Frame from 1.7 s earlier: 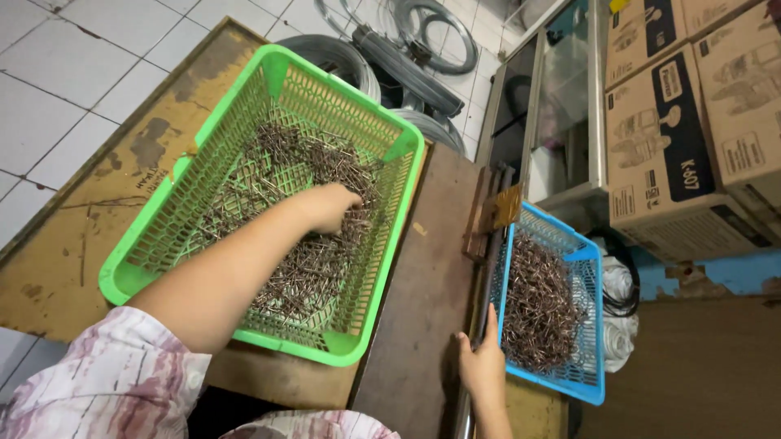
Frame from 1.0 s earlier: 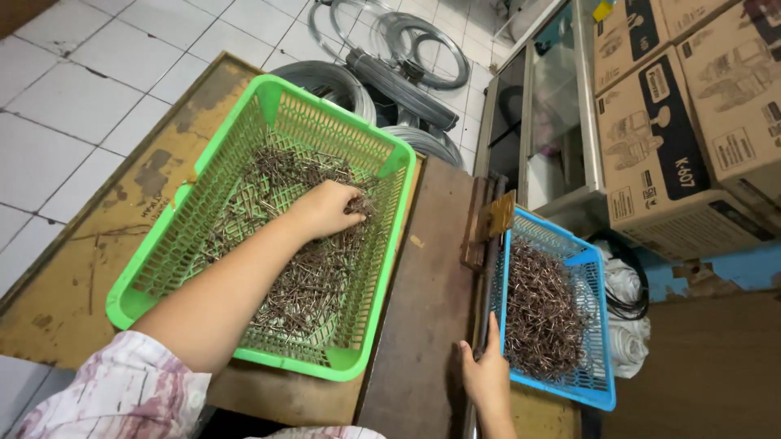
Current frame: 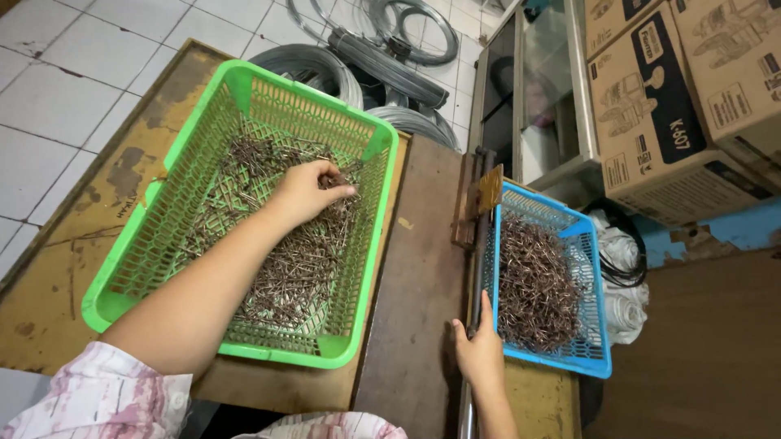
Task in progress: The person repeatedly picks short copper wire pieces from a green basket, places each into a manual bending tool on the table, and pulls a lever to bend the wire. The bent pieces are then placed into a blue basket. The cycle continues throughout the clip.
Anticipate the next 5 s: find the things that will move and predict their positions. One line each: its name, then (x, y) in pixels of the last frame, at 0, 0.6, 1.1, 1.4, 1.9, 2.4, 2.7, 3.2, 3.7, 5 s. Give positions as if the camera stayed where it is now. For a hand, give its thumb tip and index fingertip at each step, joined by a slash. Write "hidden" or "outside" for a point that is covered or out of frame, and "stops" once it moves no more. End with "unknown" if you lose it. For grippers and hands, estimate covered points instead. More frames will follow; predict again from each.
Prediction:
left hand: (356, 191)/(342, 183) (349, 214)/(345, 201) (326, 209)/(338, 207) (330, 217)/(335, 195) (334, 179)/(335, 175) (328, 193)/(330, 166) (329, 190)/(336, 178) (335, 189)/(335, 183) (336, 174)/(334, 164) (315, 167)/(310, 160)

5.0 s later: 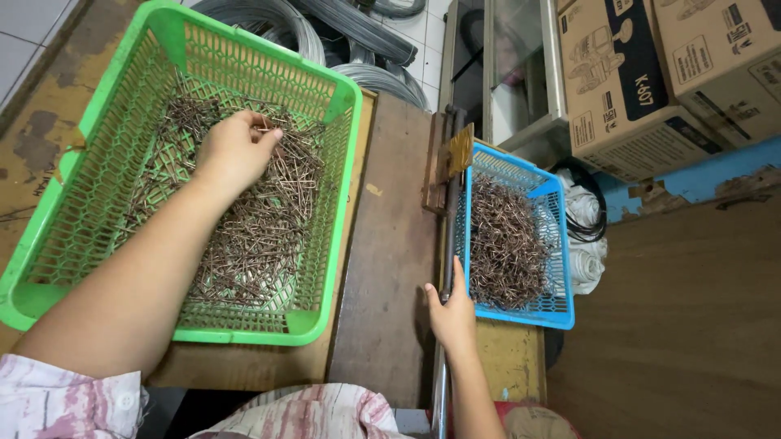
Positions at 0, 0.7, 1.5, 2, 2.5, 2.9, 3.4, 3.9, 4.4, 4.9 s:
long steel lever handle: (447, 276) (446, 278) (449, 272) (485, 272) (475, 276) (457, 277) (449, 278) (444, 280) (447, 281) (444, 275)
short copper wire piece: (267, 130) (297, 165) (414, 172) (419, 176) (430, 176) (440, 180) (439, 182) (445, 177) stops
left hand: (270, 129)/(264, 122) (299, 172)/(291, 137) (388, 178)/(394, 166) (398, 179)/(402, 174) (412, 177)/(421, 172) (423, 180)/(430, 176) (424, 182)/(428, 177) (428, 141)/(417, 114) (497, 290)/(506, 261) (494, 291)/(508, 261)
right hand: (429, 289)/(455, 258) (428, 291)/(455, 260) (435, 296)/(462, 251) (475, 298)/(487, 248) (461, 302)/(481, 253) (444, 307)/(466, 263) (437, 309)/(460, 267) (429, 307)/(458, 268) (428, 301)/(441, 305) (427, 308)/(444, 297)

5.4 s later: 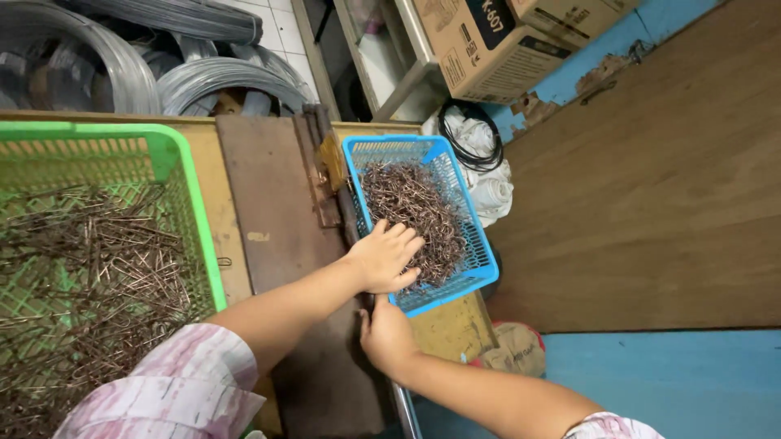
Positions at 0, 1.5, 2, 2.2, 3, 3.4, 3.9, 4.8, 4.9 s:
long steel lever handle: (365, 276) (366, 295) (367, 290) (369, 289) (400, 288) (372, 295) (363, 293) stops
short copper wire piece: (327, 182) (326, 197) (323, 187) (324, 187) (336, 213) (358, 233) hidden hidden hidden
left hand: (419, 273)/(415, 246) (323, 199)/(323, 193) (313, 187)/(310, 183) (312, 191)/(311, 188) (311, 224)/(307, 219) (337, 243)/(334, 236) (284, 255)/(254, 260) (292, 281)/(266, 223) (264, 288)/(232, 231)
right hand: (365, 312)/(372, 300) (361, 320)/(374, 290) (366, 322)/(377, 276) (367, 326)/(379, 275) (391, 325)/(408, 258) (365, 332)/(381, 283) (356, 324)/(374, 281) stops

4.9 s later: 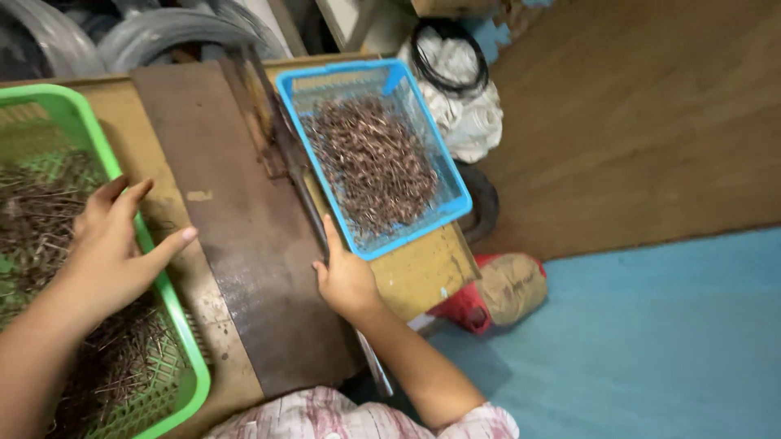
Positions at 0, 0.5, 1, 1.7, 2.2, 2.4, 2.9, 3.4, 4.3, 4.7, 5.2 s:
long steel lever handle: (320, 234) (333, 227) (338, 218) stops
left hand: (190, 237)/(148, 182) (144, 255)/(39, 216) (104, 256)/(91, 233) (111, 271)/(97, 259) (95, 268)/(102, 250) (98, 259)/(104, 236) (89, 235)/(82, 239) (91, 235)/(86, 236) (58, 211)/(64, 186) (77, 201)/(89, 182) (65, 205)/(84, 189)
right hand: (316, 265)/(330, 216) (325, 254)/(337, 206) (330, 241)/(340, 193) stops

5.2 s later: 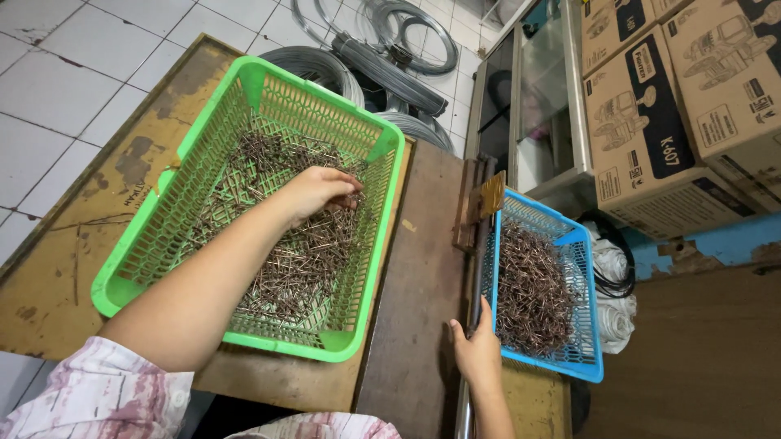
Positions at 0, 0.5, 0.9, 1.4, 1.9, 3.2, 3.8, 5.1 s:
long steel lever handle: (472, 315) (472, 316) (474, 313) (472, 314) (467, 315) (481, 299) (468, 300) (457, 313)
short copper wire piece: hidden hidden (342, 192) (347, 199) (380, 208) (448, 212) (455, 215) (466, 216)
left hand: (351, 190)/(361, 188) (343, 198)/(349, 177) (340, 197)/(340, 188) (332, 203)/(339, 199) (361, 213)/(364, 209) (436, 214)/(447, 210) (442, 215)/(449, 208) (515, 317)/(532, 296)
right hand: (455, 323)/(483, 297) (455, 324)/(482, 299) (459, 324)/(494, 289) (460, 325)/(487, 290) (450, 326)/(477, 288) (466, 320)/(492, 276) (455, 324)/(480, 284) (444, 327)/(456, 328)

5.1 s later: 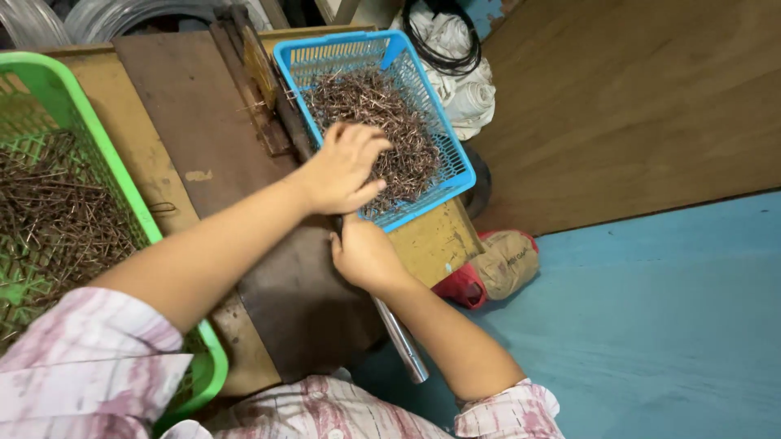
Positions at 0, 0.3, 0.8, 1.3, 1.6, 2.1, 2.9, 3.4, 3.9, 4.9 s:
left hand: (384, 181)/(389, 146) (391, 185)/(385, 153) (388, 188)/(382, 158) (388, 191)/(385, 161) (389, 189)/(385, 159) (388, 182)/(382, 155) (259, 104)/(254, 100) (261, 105)/(254, 102) (260, 107)/(254, 103) (259, 119)/(259, 116)
right hand: (330, 233)/(344, 223) (328, 239)/(346, 227) (330, 230)/(343, 226) (335, 229)/(347, 233) (337, 229)/(349, 233) (339, 226)/(352, 226) (331, 235)/(333, 187) (334, 234)/(335, 186) (330, 242)/(334, 188) (342, 242)/(339, 178)

